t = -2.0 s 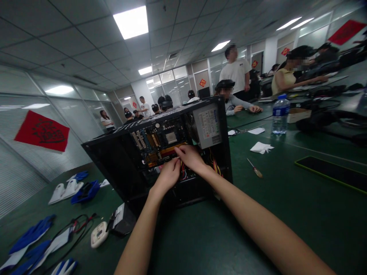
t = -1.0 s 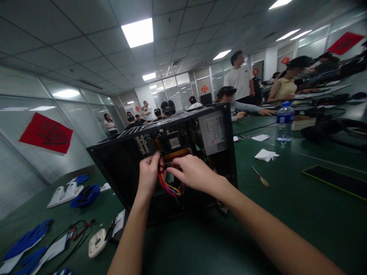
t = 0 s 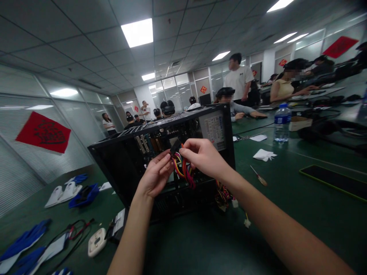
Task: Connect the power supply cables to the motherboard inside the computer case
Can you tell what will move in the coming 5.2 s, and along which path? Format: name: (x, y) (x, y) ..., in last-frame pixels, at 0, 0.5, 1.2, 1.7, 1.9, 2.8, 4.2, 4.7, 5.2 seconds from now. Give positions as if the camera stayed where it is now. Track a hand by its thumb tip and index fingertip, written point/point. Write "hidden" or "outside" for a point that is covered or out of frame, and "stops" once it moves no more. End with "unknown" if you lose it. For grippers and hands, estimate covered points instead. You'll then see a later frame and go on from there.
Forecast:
multicolored power cable bundle with black connector: (179, 159) (177, 162) (177, 165) (178, 162) (178, 161) (177, 159) (176, 160) (179, 171) (183, 173)
left hand: (173, 156)/(172, 152) (169, 155)/(169, 150) (172, 153)/(171, 150) (178, 157)/(172, 142) (178, 157)/(170, 142) (176, 157)/(177, 156) (176, 157)/(179, 158) (177, 166)/(179, 173) (178, 173)/(178, 181)
right hand: (180, 151)/(183, 158) (177, 156)/(179, 160) (175, 162)/(174, 159) (177, 156)/(176, 152) (177, 156)/(176, 152) (176, 152)/(177, 150) (177, 153)/(177, 151) (180, 158)/(180, 160) (183, 165)/(185, 168)

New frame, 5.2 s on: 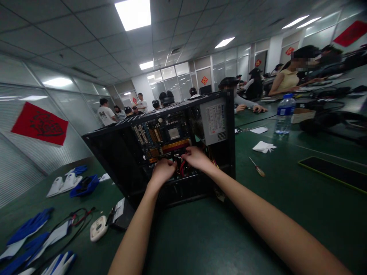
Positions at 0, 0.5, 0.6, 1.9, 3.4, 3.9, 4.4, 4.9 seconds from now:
left hand: (176, 164)/(177, 172) (177, 161)/(176, 166) (177, 161)/(176, 166) (176, 160)/(176, 165) (177, 159)/(177, 163) (177, 160)/(177, 165) (177, 160)/(177, 165) (177, 158)/(176, 162)

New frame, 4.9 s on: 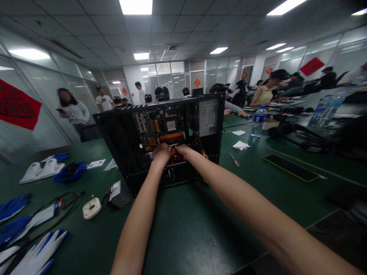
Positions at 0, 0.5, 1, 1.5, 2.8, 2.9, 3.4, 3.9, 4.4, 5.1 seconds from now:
left hand: (171, 147)/(170, 152) (170, 148)/(170, 152) (171, 148)/(170, 152) (171, 148)/(170, 152) (172, 148)/(169, 151) (171, 147)/(168, 151) (173, 149)/(173, 152) (173, 149)/(174, 153) (172, 148)/(173, 153) (174, 151)/(176, 155)

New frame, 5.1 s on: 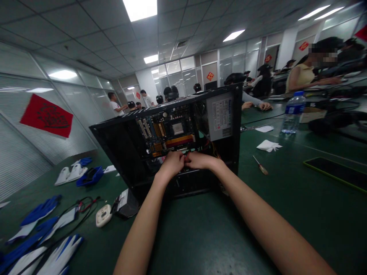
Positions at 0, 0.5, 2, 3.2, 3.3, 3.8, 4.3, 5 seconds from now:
multicolored power cable bundle with black connector: (186, 160) (188, 163) (174, 149) (187, 144) (186, 144) (186, 144) (187, 145) (189, 150)
left hand: (183, 157)/(185, 161) (185, 161)/(186, 166) (162, 132)/(166, 138) (177, 133)/(177, 130) (178, 134)/(177, 129) (179, 133)/(177, 128) (186, 140)/(180, 125) (185, 145)/(186, 136)
right hand: (186, 165)/(186, 168) (190, 166)/(191, 168) (182, 131)/(185, 140) (180, 132)/(188, 142) (181, 132)/(188, 142) (181, 135)/(185, 144) (181, 134)/(184, 142) (180, 138)/(185, 144)

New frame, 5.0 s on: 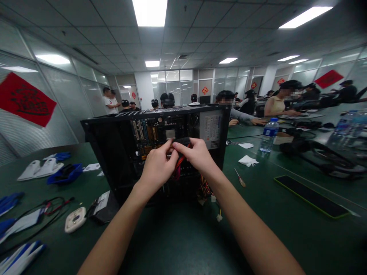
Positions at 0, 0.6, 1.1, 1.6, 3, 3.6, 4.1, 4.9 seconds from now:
multicolored power cable bundle with black connector: (180, 157) (182, 153) (169, 163) (172, 163) stops
left hand: (177, 152)/(178, 143) (182, 149)/(184, 152) (166, 155)/(167, 160) (166, 158)/(165, 164) (168, 159)/(166, 164) (169, 159)/(166, 164) (170, 161)/(169, 166) (170, 160)/(169, 166)
right hand: (173, 144)/(177, 150) (177, 138)/(181, 145) (172, 148)/(173, 154) (176, 151)/(176, 158) (176, 154)/(176, 158) (176, 155)/(175, 160) stops

